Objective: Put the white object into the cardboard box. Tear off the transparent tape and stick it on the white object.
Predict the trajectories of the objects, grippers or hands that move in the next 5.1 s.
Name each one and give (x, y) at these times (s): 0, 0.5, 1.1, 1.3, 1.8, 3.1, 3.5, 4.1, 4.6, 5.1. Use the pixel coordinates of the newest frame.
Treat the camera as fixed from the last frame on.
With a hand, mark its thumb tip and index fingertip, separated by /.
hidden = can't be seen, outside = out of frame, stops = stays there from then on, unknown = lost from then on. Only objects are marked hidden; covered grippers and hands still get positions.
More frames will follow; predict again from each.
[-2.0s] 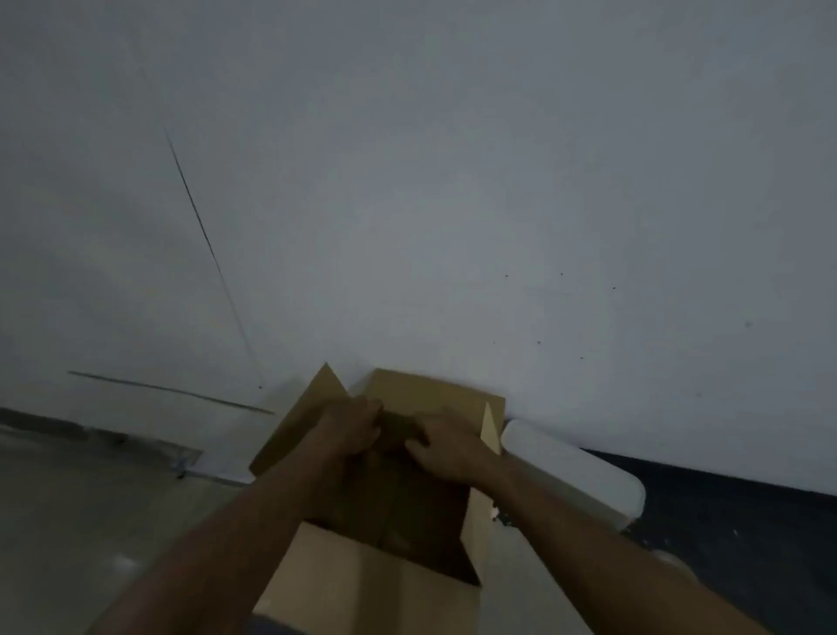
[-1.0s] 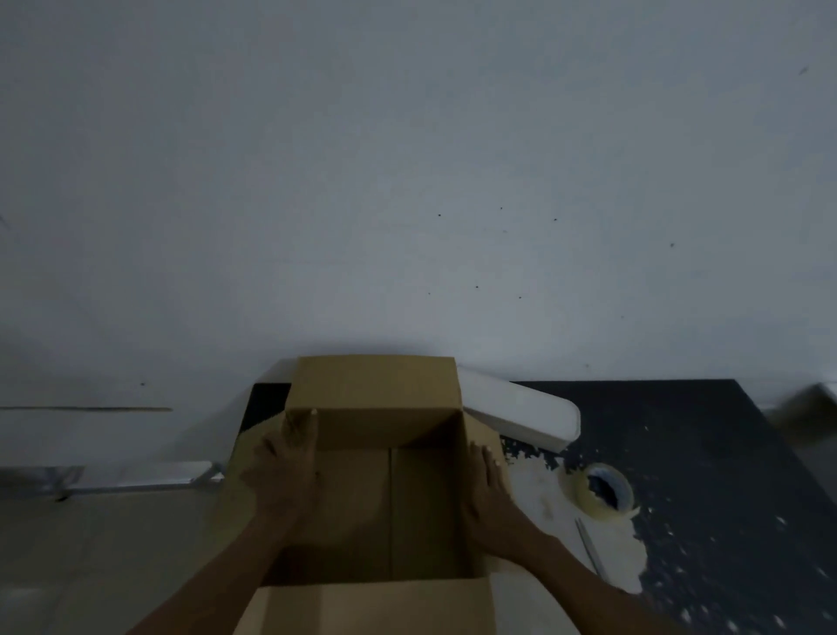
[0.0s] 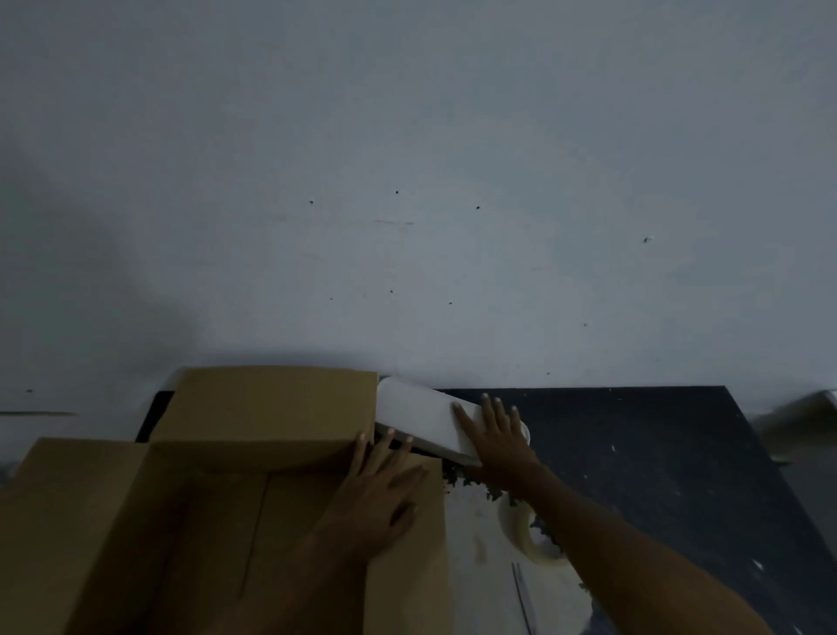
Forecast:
white rounded rectangular case: (447, 422) (472, 425) (382, 408) (270, 462) (242, 534) (280, 497) (280, 496) (266, 496) stops
roll of transparent tape: (534, 530) (534, 530) (534, 530) (534, 530) (534, 530) (534, 530) (534, 530) (534, 530) (546, 532) (528, 466)
left hand: (415, 506)/(420, 471) (404, 516)/(406, 492) (230, 413)/(239, 417) (174, 461)/(190, 413) (192, 564)/(221, 504) (210, 593)/(230, 506) (194, 602)/(236, 511) (360, 506)/(376, 481) (493, 567)/(516, 559) (510, 476)/(488, 427)
right hand: (457, 470)/(460, 400) (489, 473)/(490, 407) (416, 486)/(427, 400) (298, 537)/(314, 442) (246, 606)/(262, 516) (301, 547)/(288, 489) (304, 549)/(288, 488) (440, 493)/(426, 463) (556, 566)/(548, 535) (553, 497)/(539, 474)

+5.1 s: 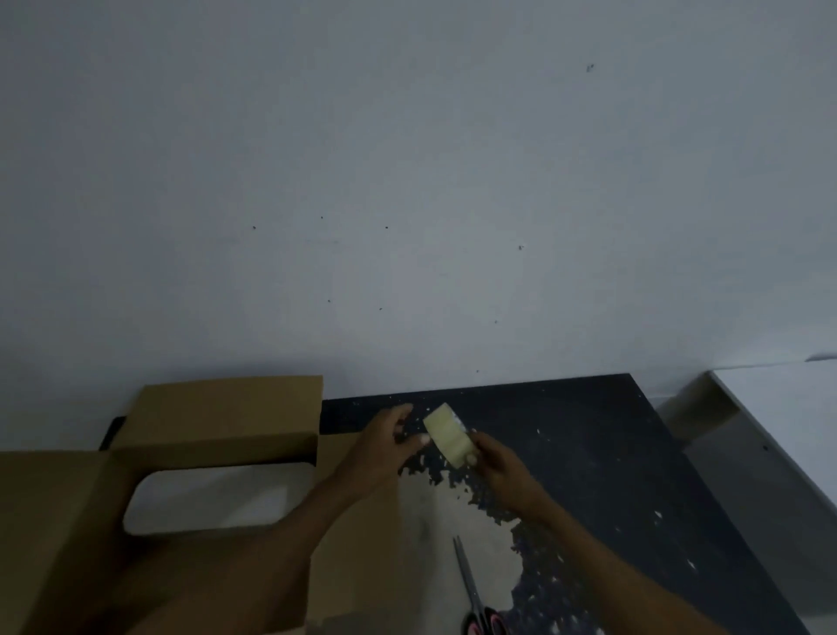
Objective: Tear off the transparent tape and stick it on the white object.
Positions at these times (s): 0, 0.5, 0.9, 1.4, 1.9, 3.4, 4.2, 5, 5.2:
roll of transparent tape: (449, 435) (405, 405) (384, 397) (370, 400) (373, 405) (358, 402) (357, 400) (350, 389) (361, 403)
left hand: (428, 437)/(413, 404) (395, 390)/(395, 382) (350, 369)/(373, 398) (345, 364)/(385, 398) (352, 369)/(371, 359) (348, 366)/(370, 384) (341, 364)/(370, 380) (330, 361)/(364, 376) (345, 385)/(353, 394)
right hand: (467, 454)/(458, 440) (424, 410)/(414, 400) (397, 381)/(385, 370) (378, 383)/(367, 371) (379, 377)/(369, 376) (369, 379)/(358, 379) (369, 381)/(349, 374) (374, 377)/(362, 387) (378, 377)/(374, 393)

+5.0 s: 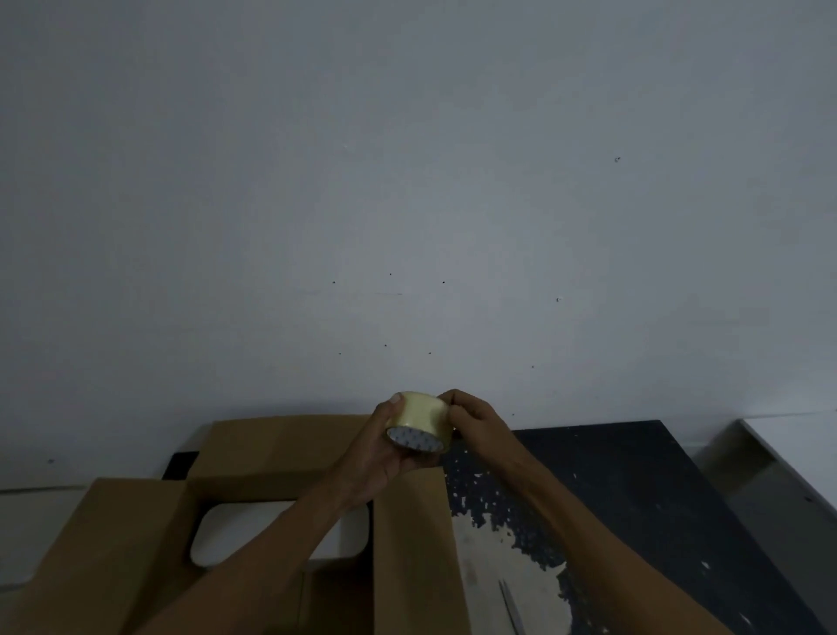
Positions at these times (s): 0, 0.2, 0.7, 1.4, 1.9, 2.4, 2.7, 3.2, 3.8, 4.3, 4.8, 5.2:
roll of transparent tape: (420, 423) (432, 435) (428, 408) (430, 405) (430, 410) (433, 402) (432, 404) (433, 405) stops
left hand: (405, 397)/(428, 412) (422, 418)/(424, 427) (443, 424)/(435, 419) (423, 393)/(432, 396) (417, 385)/(427, 391) (425, 386)/(434, 390) (423, 387)/(433, 392) (421, 387)/(432, 395) (425, 392)/(435, 398) stops
right hand: (445, 412)/(432, 421) (450, 411)/(445, 426) (441, 389)/(443, 374) (450, 405)/(433, 395) (440, 403)/(427, 387) (454, 397)/(431, 397) (455, 399)/(428, 389) (450, 395)/(425, 389) (454, 399)/(425, 395) (457, 399)/(430, 395) stops

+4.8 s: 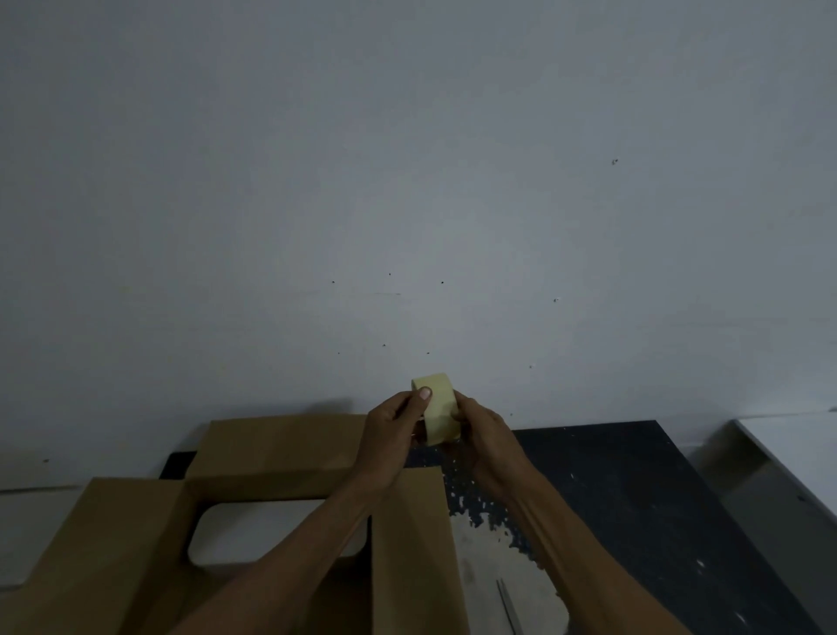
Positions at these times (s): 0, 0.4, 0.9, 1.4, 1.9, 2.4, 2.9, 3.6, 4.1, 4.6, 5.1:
roll of transparent tape: (435, 408) (435, 409) (435, 412) (431, 421) (439, 430) (439, 438) (445, 434) (447, 419) (448, 424) (451, 434) (453, 441)
left hand: (426, 391)/(436, 397) (425, 393)/(435, 396) (422, 389)/(432, 396) (411, 388)/(413, 399) (434, 405)/(437, 395) (437, 399)/(434, 403) (433, 396)/(437, 390) (458, 440)/(445, 379) (458, 440)/(449, 384) (447, 418)/(449, 397) (445, 410)/(448, 406)
right hand: (457, 398)/(429, 397) (454, 402)/(432, 398) (448, 400)/(427, 393) (441, 415)/(432, 411) (443, 408)/(435, 412) (440, 412)/(433, 418) (450, 413)/(440, 418) (459, 402)/(451, 422) (466, 412)/(446, 416) (457, 417)/(443, 411) (461, 421)/(450, 417)

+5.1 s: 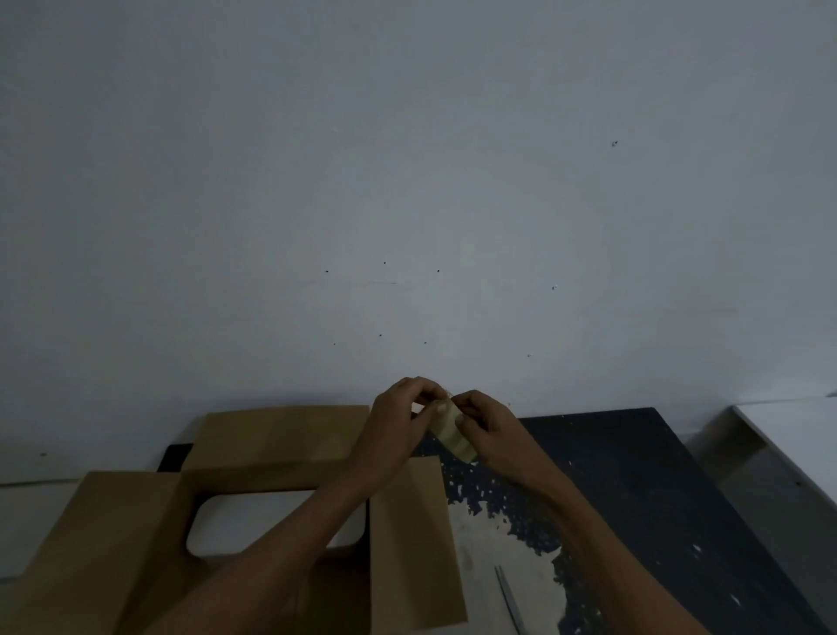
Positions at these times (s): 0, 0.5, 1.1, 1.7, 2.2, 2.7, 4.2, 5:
left hand: (441, 400)/(445, 396) (440, 400)/(447, 398) (456, 416)/(457, 399) (461, 450)/(464, 402) (458, 467)/(464, 409) (461, 459)/(463, 407) (465, 460)/(470, 413) (454, 437)/(461, 398)
right hand: (457, 411)/(446, 407) (458, 417)/(444, 408) (470, 417)/(455, 420) (469, 414)/(456, 429) (466, 418)/(470, 439) (470, 428)/(460, 436) (469, 431)/(470, 441) (468, 424)/(457, 418)

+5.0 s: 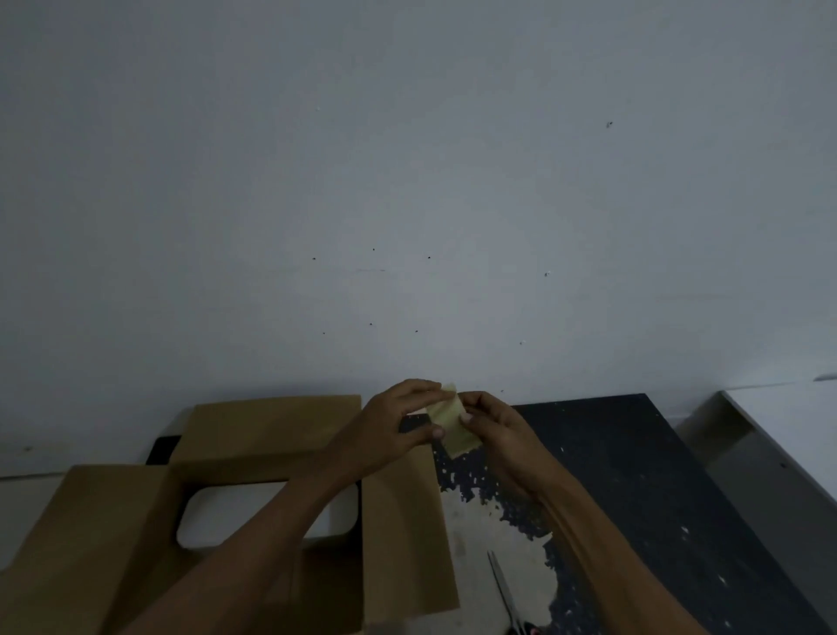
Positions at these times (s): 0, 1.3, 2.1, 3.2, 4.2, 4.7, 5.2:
roll of transparent tape: (451, 420) (450, 438) (452, 410) stops
left hand: (445, 427)/(453, 387) (447, 407)/(437, 414) (459, 407)/(446, 377) (471, 436)/(460, 377) (462, 428)/(450, 373) (462, 433)/(451, 375) (464, 435)/(459, 379)
right hand: (460, 413)/(448, 407) (453, 414)/(445, 402) (466, 385)/(455, 397) (471, 403)/(464, 390) (468, 397)/(458, 394) (459, 401)/(456, 393) (461, 401)/(451, 398)

